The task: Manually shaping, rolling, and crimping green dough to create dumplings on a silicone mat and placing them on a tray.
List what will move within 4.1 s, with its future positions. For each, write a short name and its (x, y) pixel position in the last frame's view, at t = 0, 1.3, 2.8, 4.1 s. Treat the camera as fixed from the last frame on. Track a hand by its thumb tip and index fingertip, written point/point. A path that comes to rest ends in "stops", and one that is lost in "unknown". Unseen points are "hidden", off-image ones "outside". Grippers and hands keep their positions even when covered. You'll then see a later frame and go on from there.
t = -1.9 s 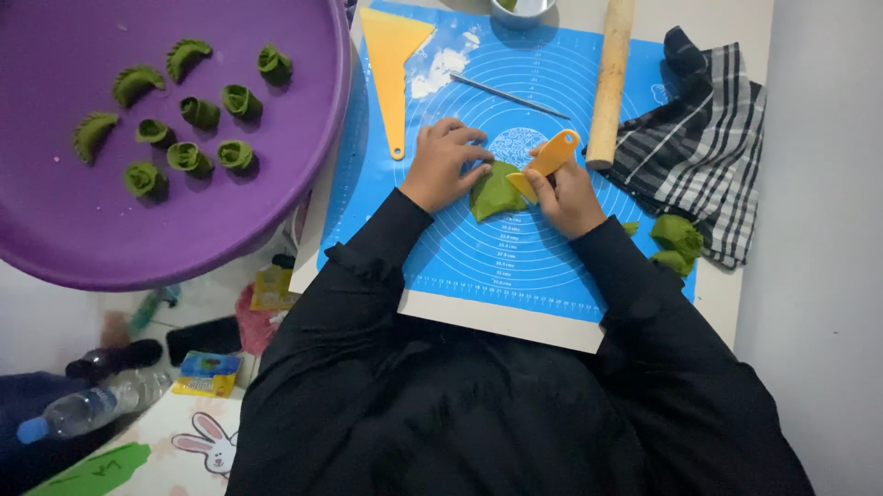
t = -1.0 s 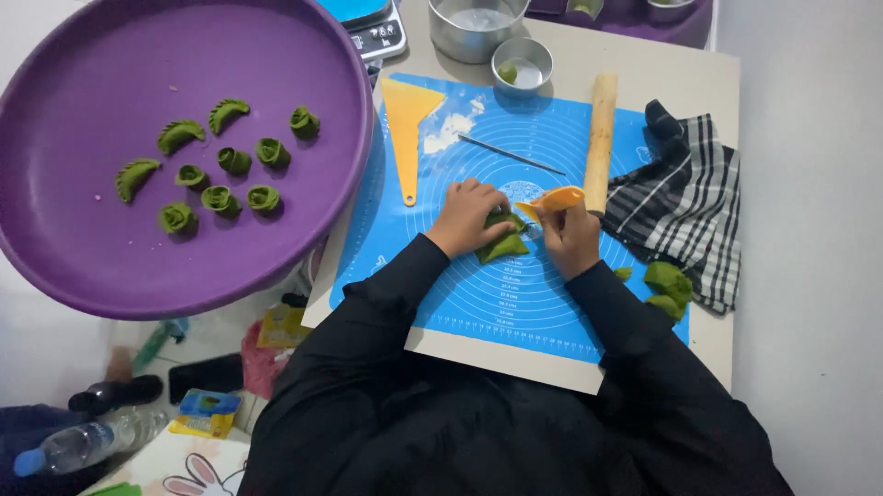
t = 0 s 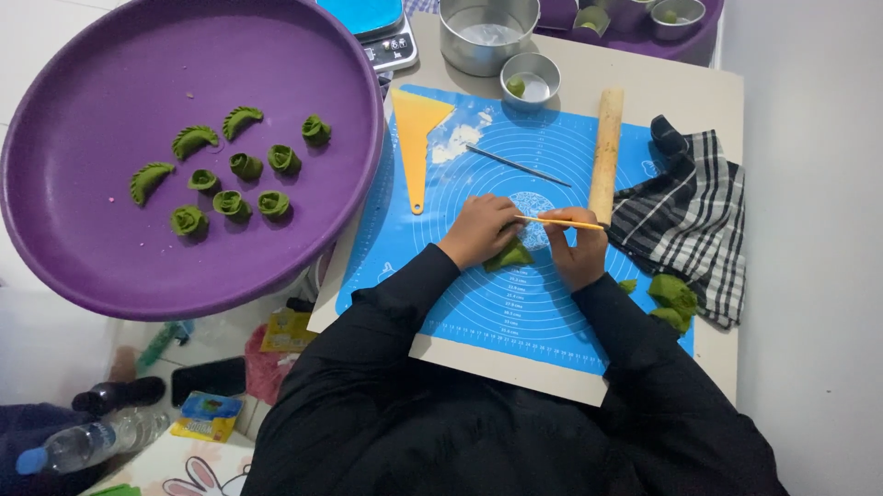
small yellow dough scraper: (555, 222) (553, 221) (550, 202) (557, 202)
left hand: (521, 225)/(521, 224) (508, 225)/(511, 226) (511, 225)/(507, 222) (495, 238)/(512, 236)

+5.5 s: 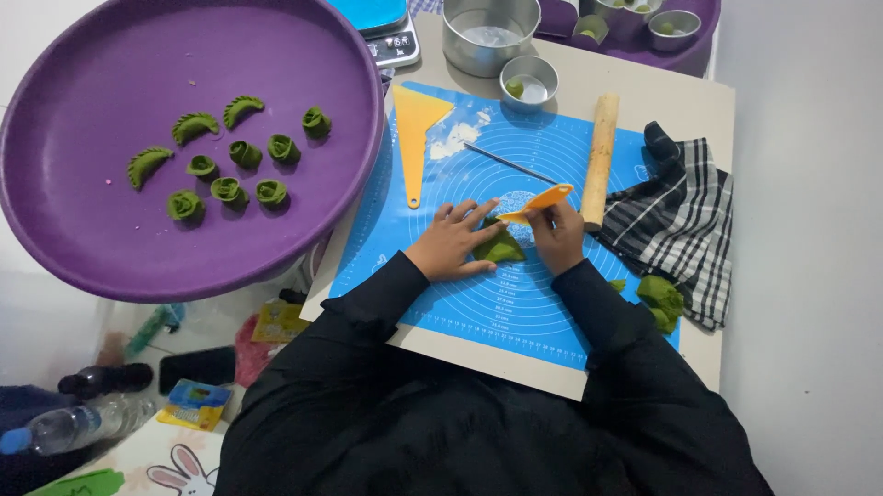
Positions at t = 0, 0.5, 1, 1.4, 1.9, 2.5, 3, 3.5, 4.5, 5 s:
small yellow dough scraper: (538, 204) (534, 204) (525, 210) (521, 214) (512, 215) (519, 216) (541, 206) (548, 201) (508, 221) (507, 222)
left hand: (497, 268)/(502, 227) (498, 277)/(502, 227) (467, 222)/(477, 202) (468, 221)/(476, 208) (472, 225)/(488, 205) (485, 231)/(504, 223) (496, 234)/(505, 227) (496, 227)/(505, 223) (487, 233)/(489, 227) (486, 232)/(490, 226)
right hand: (529, 205)/(532, 210) (525, 206)/(532, 206) (517, 214)/(522, 216) (514, 215)/(517, 221) (508, 222)/(513, 222) (518, 217)/(519, 222) (530, 211)/(551, 183) (529, 208)/(554, 179) (498, 228)/(510, 206) (494, 229)/(506, 218)

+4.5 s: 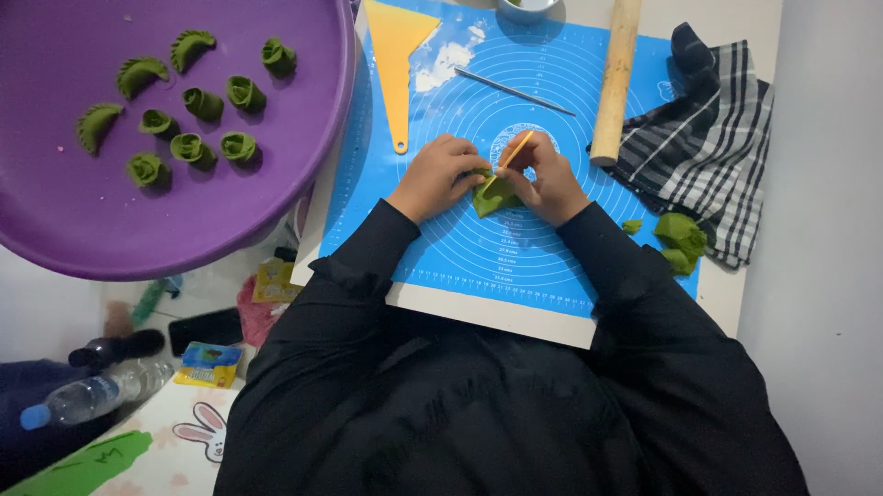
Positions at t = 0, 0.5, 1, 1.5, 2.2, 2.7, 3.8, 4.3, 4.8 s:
small yellow dough scraper: (506, 163) (505, 163) (520, 158) (495, 179) (501, 172) (486, 188) (520, 127) (527, 139) (527, 139)
left hand: (484, 176)/(486, 169) (483, 175)/(487, 168) (482, 175)/(484, 168) (481, 177)/(478, 167) (471, 173)/(471, 164) (473, 175)/(470, 163) (471, 155)/(474, 146) (478, 175)/(485, 127) (450, 147)/(455, 113)
right hand: (495, 170)/(509, 143) (491, 172)/(504, 158) (507, 162)/(524, 135) (481, 189)/(480, 157) (484, 186)/(485, 151) (477, 201)/(466, 176) (512, 148)/(518, 107) (488, 198)/(491, 164) (750, 179)/(721, 143)

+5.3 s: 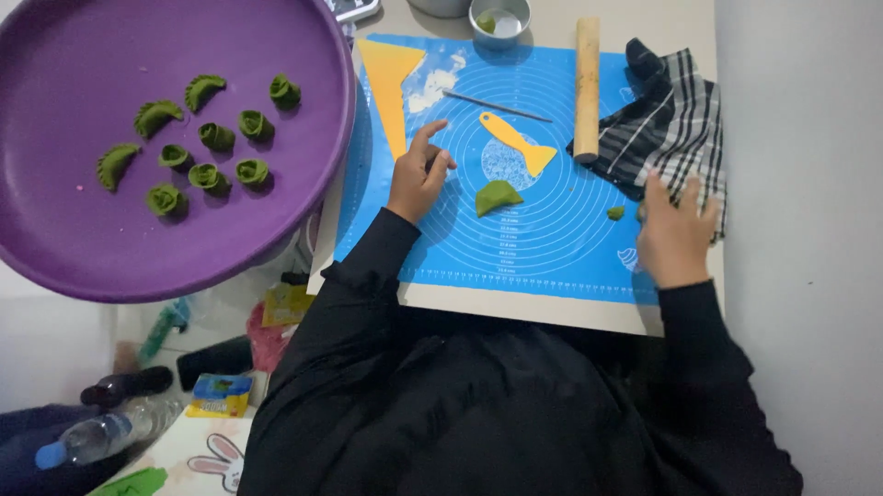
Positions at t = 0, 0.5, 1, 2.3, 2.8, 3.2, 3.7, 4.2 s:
green dough dumpling: (498, 197) (491, 202) (503, 174) (520, 179) (516, 173) (515, 172) (516, 170) (516, 163)
left hand: (441, 151)/(445, 122) (441, 154)/(452, 130) (450, 156)/(461, 139) (529, 183)/(520, 164) (526, 191)/(524, 162) (525, 187)/(527, 176) (525, 187)/(524, 174) (529, 173)/(521, 158)
right hand: (656, 218)/(656, 175) (491, 218)/(492, 188) (503, 177)/(501, 175) (521, 164)/(521, 169) (514, 166)/(516, 166) (522, 161)/(511, 163) (517, 160)/(520, 166) (521, 153)/(525, 161)

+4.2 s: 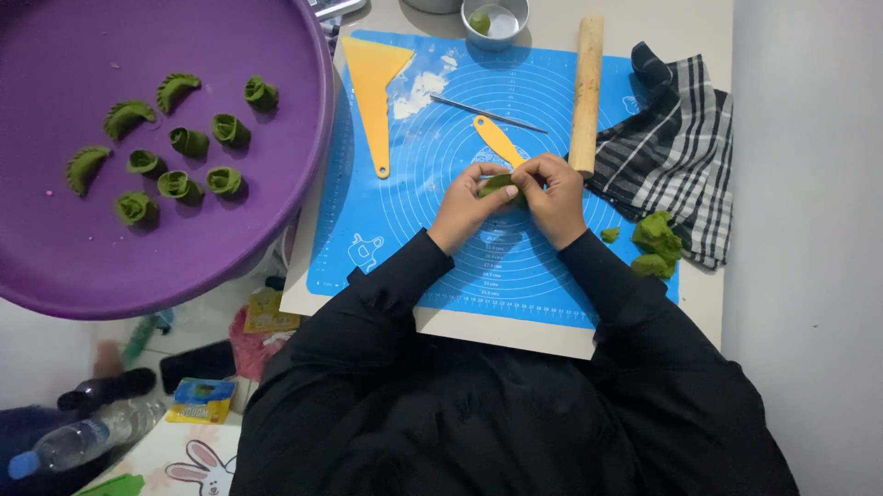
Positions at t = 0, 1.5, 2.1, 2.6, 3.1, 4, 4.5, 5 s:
green dough dumpling: (498, 185) (503, 172) (499, 164) (499, 165) (501, 169) (515, 207) stops
left hand: (517, 190)/(510, 172) (498, 167)/(501, 168) (505, 176)/(499, 156) (505, 182)/(482, 143) (511, 187)/(488, 134) (516, 203)/(525, 186) (512, 199)/(521, 187) (510, 195)/(517, 182)
right hand: (509, 168)/(513, 177) (545, 155)/(525, 154) (540, 155)/(522, 157) (527, 159)/(521, 174) (520, 161)/(519, 159) (516, 170)/(515, 176) (530, 161)/(520, 175) (519, 174)/(513, 167)

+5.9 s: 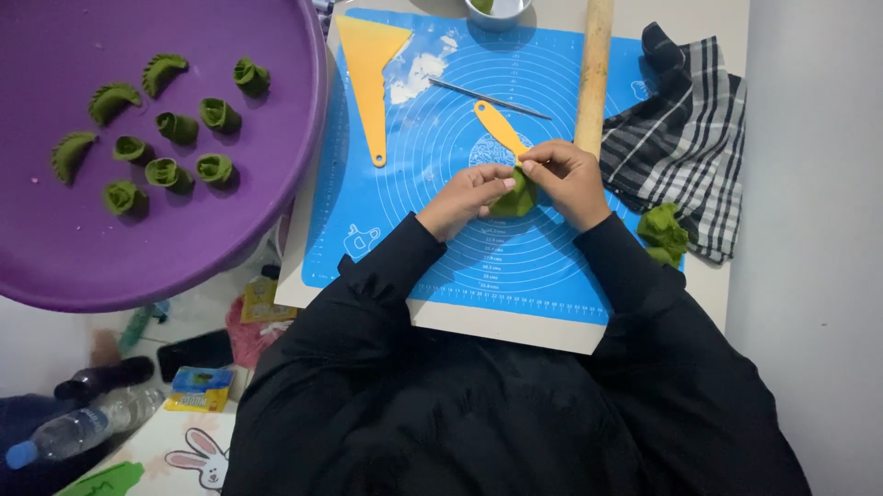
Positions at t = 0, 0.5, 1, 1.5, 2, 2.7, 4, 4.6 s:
green dough dumpling: (515, 196) (516, 194) (510, 194) (510, 187) (510, 196) (509, 184) (506, 178) (504, 190)
left hand: (511, 185)/(519, 177) (511, 188)/(517, 173) (508, 176)/(510, 184) (502, 169)/(513, 169) (515, 184)/(519, 185) stops

